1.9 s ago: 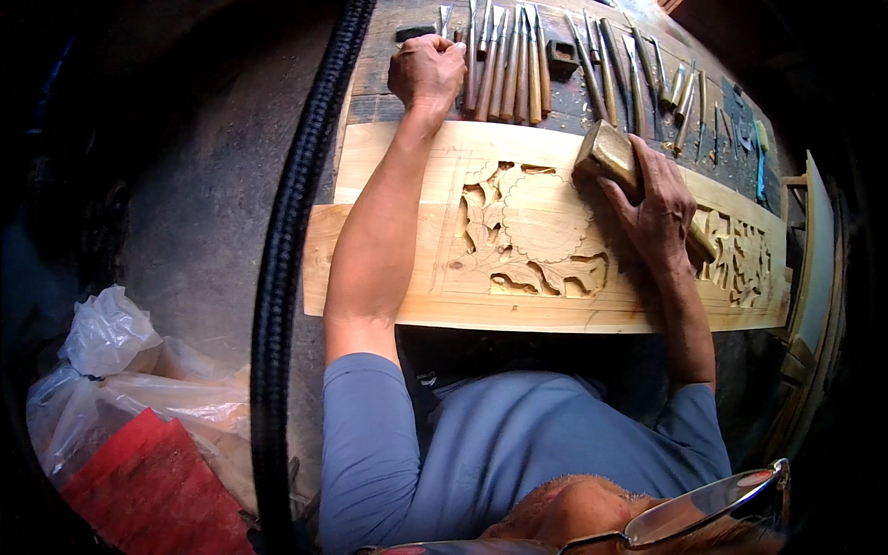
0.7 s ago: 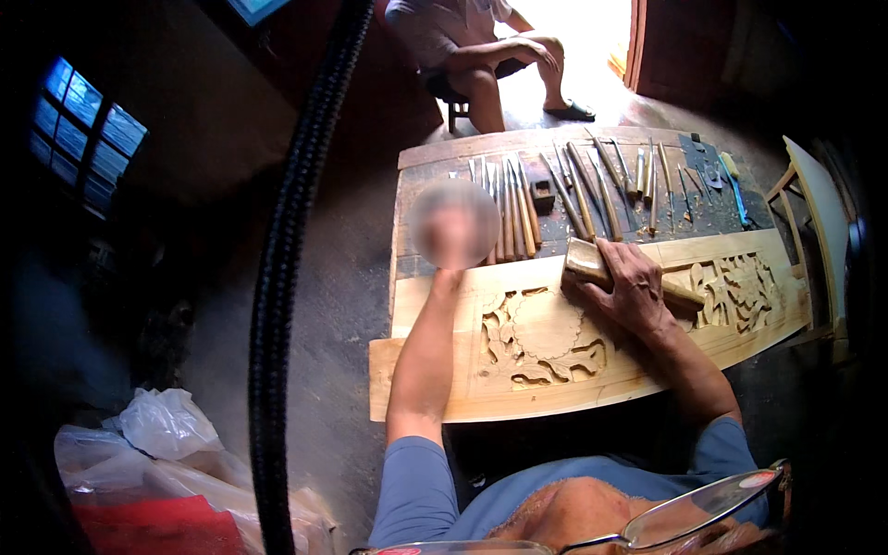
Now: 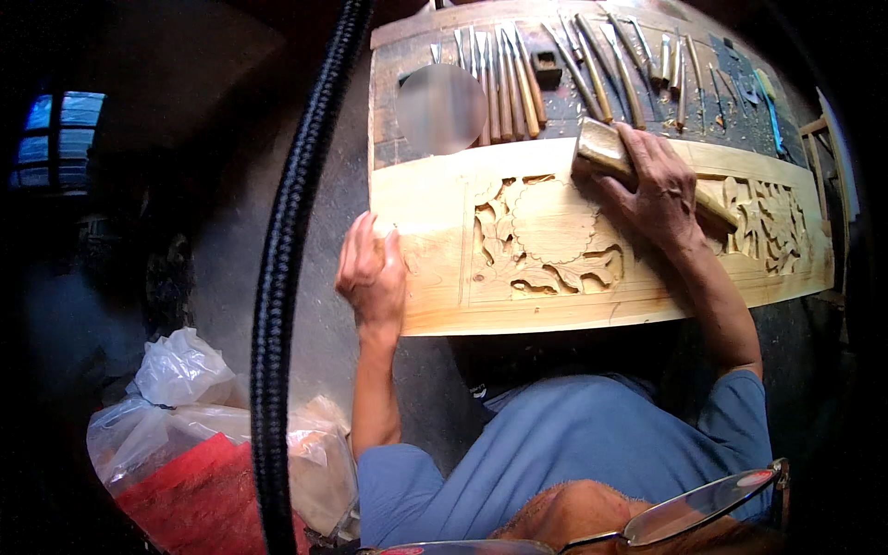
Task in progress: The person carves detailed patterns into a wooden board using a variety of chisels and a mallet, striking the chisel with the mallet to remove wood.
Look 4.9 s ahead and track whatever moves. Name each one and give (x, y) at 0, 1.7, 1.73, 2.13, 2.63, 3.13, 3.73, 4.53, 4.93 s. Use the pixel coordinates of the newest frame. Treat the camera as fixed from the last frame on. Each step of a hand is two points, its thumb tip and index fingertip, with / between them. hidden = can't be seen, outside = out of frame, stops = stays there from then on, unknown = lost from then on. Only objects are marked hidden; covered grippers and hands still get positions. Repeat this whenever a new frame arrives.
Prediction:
long chisel with dark brown handle: (479, 90) (479, 90) (479, 90) (479, 90) (479, 90) (479, 90) (479, 90) (461, 62) (510, 75)
left hand: (391, 236)/(372, 214) (383, 255)/(370, 248) (381, 256)/(367, 249) (370, 311)/(358, 305) (553, 316)/(559, 301) (553, 341)/(555, 335) (470, 109)/(461, 108) (457, 87)/(444, 93) (484, 87)/(470, 94)

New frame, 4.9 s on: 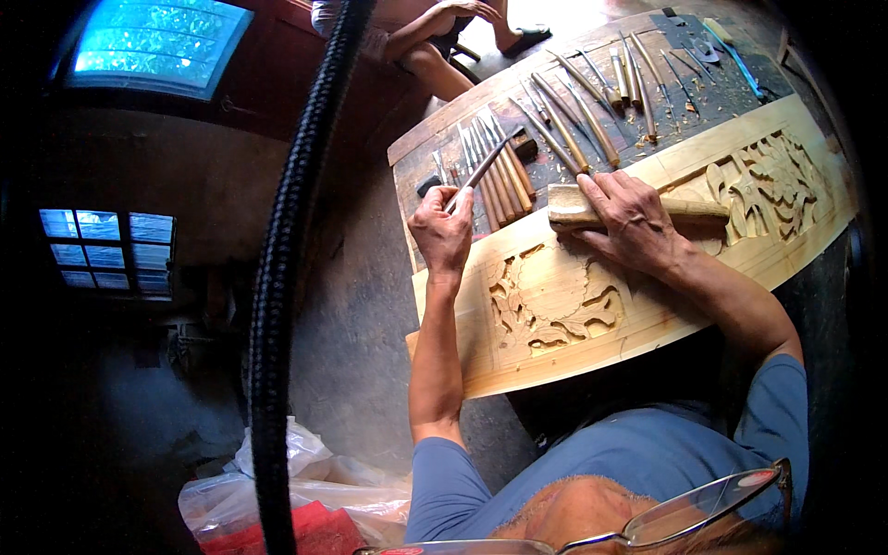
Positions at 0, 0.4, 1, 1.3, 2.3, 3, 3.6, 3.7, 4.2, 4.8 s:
wooden mallet: (627, 211) (629, 211) (617, 208) (620, 207) (632, 229) (629, 233) (624, 237) (627, 235) (630, 232) (611, 226)
long chisel with dark brown handle: (479, 172) (467, 126) (475, 118) (368, 258) (433, 279) (481, 263) (445, 286) (453, 277) (456, 274) (468, 261)
left hand: (464, 190)/(458, 198) (453, 115)/(450, 123) (472, 111)/(471, 113) (405, 253)/(388, 234) (483, 312)/(478, 301) (497, 312)/(491, 297) (488, 314)/(483, 300) (492, 312)/(484, 298) stops
right hand: (587, 231)/(587, 180) (590, 230)/(590, 182) (600, 226)/(587, 172) (606, 223)/(590, 169) (609, 216)/(609, 209) (605, 222)/(609, 213) (599, 224)/(605, 217) (601, 225)/(606, 216) (605, 224)/(609, 215) (593, 236)/(586, 201)

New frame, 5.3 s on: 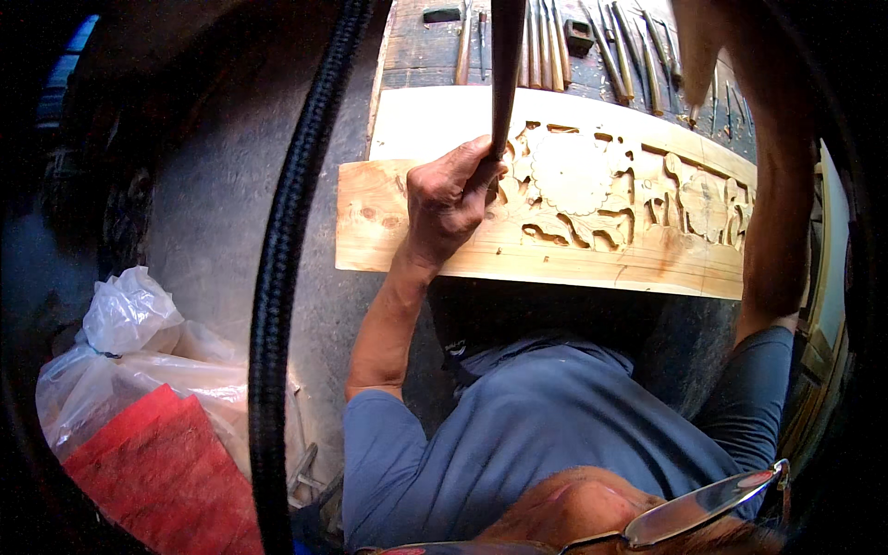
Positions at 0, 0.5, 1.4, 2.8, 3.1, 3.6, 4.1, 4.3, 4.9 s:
wooden mallet: (699, 35) outside hidden (706, 98) (732, 132) (645, 77) (738, 129) (712, 130) (706, 136)
long chisel with dark brown handle: (504, 80) (511, 82) (417, 98) (502, 123) (517, 120) (514, 129) (511, 130) (297, 130) (465, 127)
left hand: (500, 164)/(500, 143) (508, 162)/(504, 144) (479, 153)/(475, 137) (499, 182)/(499, 174) (510, 179)/(509, 169) (504, 183)/(504, 173) (507, 176)/(505, 163) (399, 129)/(397, 121) (491, 176)/(493, 174)
right hand: (633, 12)/outside outside (654, 39)/outside (659, 106)/(718, 45) (716, 80)/(770, 51) (681, 68)/(732, 30) (697, 116)/(750, 90) (659, 147)/(708, 118) (661, 174)/(688, 138)

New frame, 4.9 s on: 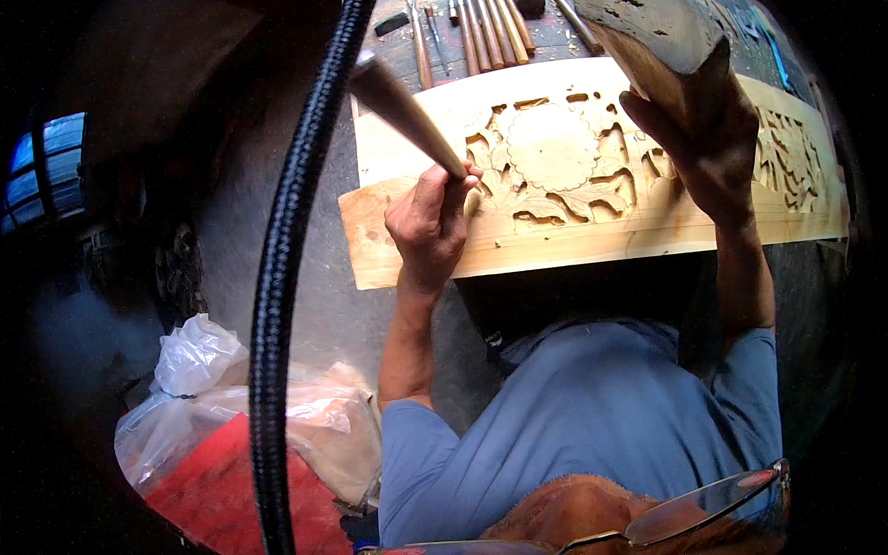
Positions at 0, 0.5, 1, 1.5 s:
long chisel with dark brown handle: (423, 132) (473, 100) (522, 85) (464, 115)
left hand: (464, 172)/(465, 169) (479, 171)/(475, 162) (491, 161)/(490, 147) (477, 178)/(471, 168)

